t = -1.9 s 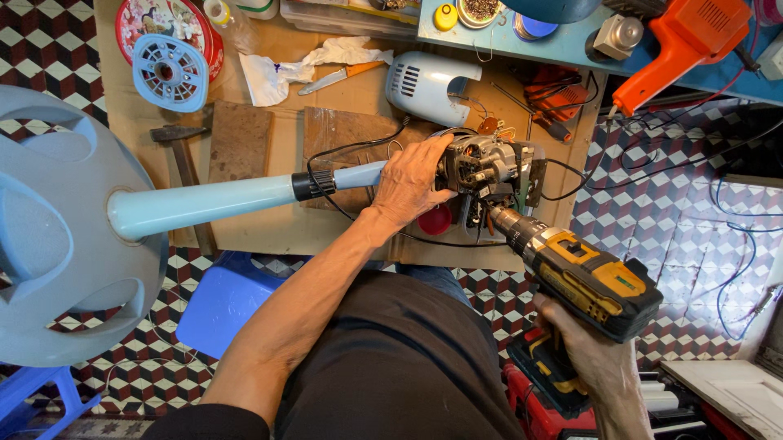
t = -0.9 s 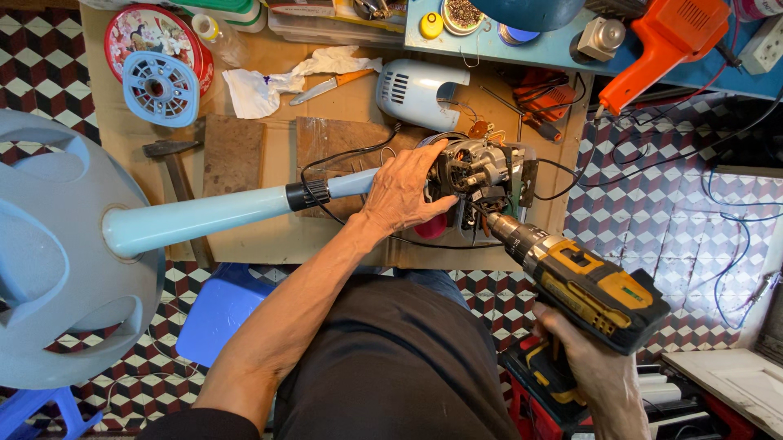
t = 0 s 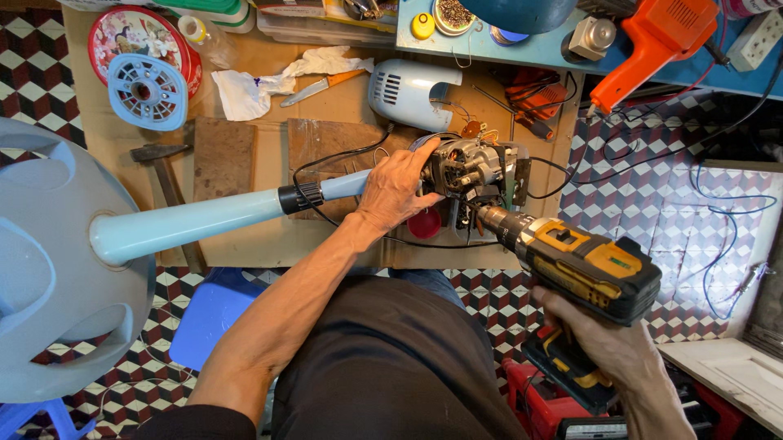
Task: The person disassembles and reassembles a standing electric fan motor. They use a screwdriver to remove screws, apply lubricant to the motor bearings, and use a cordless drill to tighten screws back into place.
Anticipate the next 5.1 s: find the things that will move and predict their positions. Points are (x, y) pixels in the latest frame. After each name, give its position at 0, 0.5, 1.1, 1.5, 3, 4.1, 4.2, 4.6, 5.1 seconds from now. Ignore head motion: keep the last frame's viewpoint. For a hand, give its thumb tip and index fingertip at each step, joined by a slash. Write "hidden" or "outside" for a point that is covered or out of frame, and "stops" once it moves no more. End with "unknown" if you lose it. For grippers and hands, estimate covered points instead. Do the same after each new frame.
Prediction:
yellow and black cordless drill: (580, 271) (567, 273) (557, 271) (554, 272) (543, 276) (612, 244) (597, 235) (586, 223) (581, 220)
right hand: (543, 300)/(544, 290) (525, 298)/(527, 291) (509, 291)/(512, 286) (505, 294)/(506, 290) (507, 302)/(515, 281) (567, 280)/(570, 266) (554, 271)/(553, 258) (545, 254)/(538, 244) (540, 250)/(535, 239)

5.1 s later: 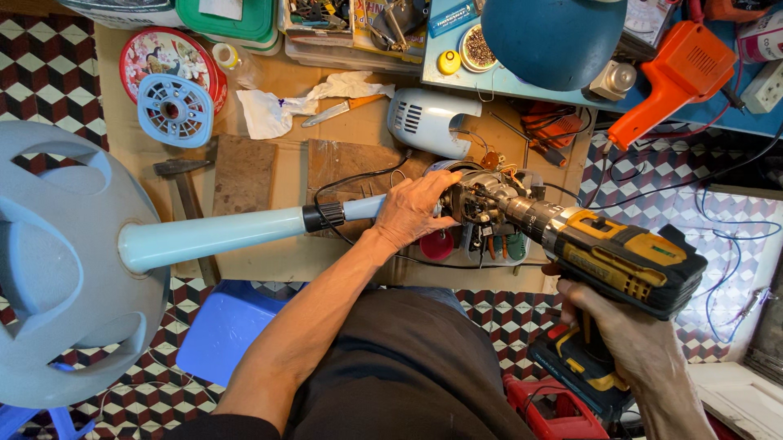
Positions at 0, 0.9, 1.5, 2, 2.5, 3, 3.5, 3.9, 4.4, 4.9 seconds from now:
yellow and black cordless drill: (604, 259) (611, 241) (604, 229) (600, 230) (576, 246) (657, 276) (637, 342) (632, 291) (632, 277) (635, 276)
light blue standing fan: (217, 233) (217, 235) (216, 235) (216, 235) (212, 229) (211, 236) (281, 276) (302, 284) (323, 294) (315, 292)
left hand: (453, 226)/(457, 174) (455, 231)/(458, 176) (454, 229)/(456, 176) (455, 229)/(457, 174) (451, 227)/(453, 174) (448, 225)/(449, 172) (523, 250)/(516, 179) (497, 242)/(517, 175) (506, 235)/(513, 173) (503, 235)/(511, 169)
right hand: (563, 286)/(556, 274) (571, 268)/(575, 273) (564, 260)/(575, 268) (562, 259)/(574, 260) (553, 270)/(554, 236) (599, 294)/(610, 286) (601, 351)/(606, 309) (606, 316)/(597, 299) (608, 310)/(600, 301) (613, 309)/(603, 300)

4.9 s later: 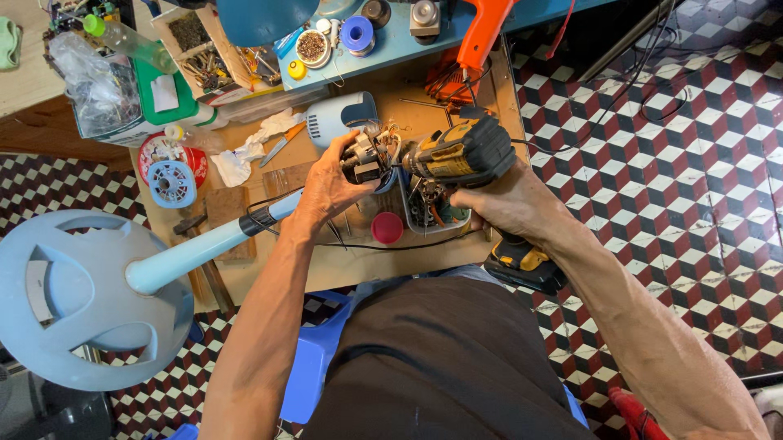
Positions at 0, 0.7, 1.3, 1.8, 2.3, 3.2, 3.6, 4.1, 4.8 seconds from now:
yellow and black cordless drill: (465, 161) (467, 164) (447, 146) (440, 142) (438, 128) (437, 133) (435, 161) (599, 223) (537, 191)
right hand: (456, 200)/(457, 199) (455, 203)/(456, 199) (448, 188)/(445, 167) (440, 184)/(445, 169) (444, 170)/(450, 164) (448, 174)/(454, 164) (448, 202)/(437, 163) (573, 233)/(583, 213) (518, 213)/(526, 213)

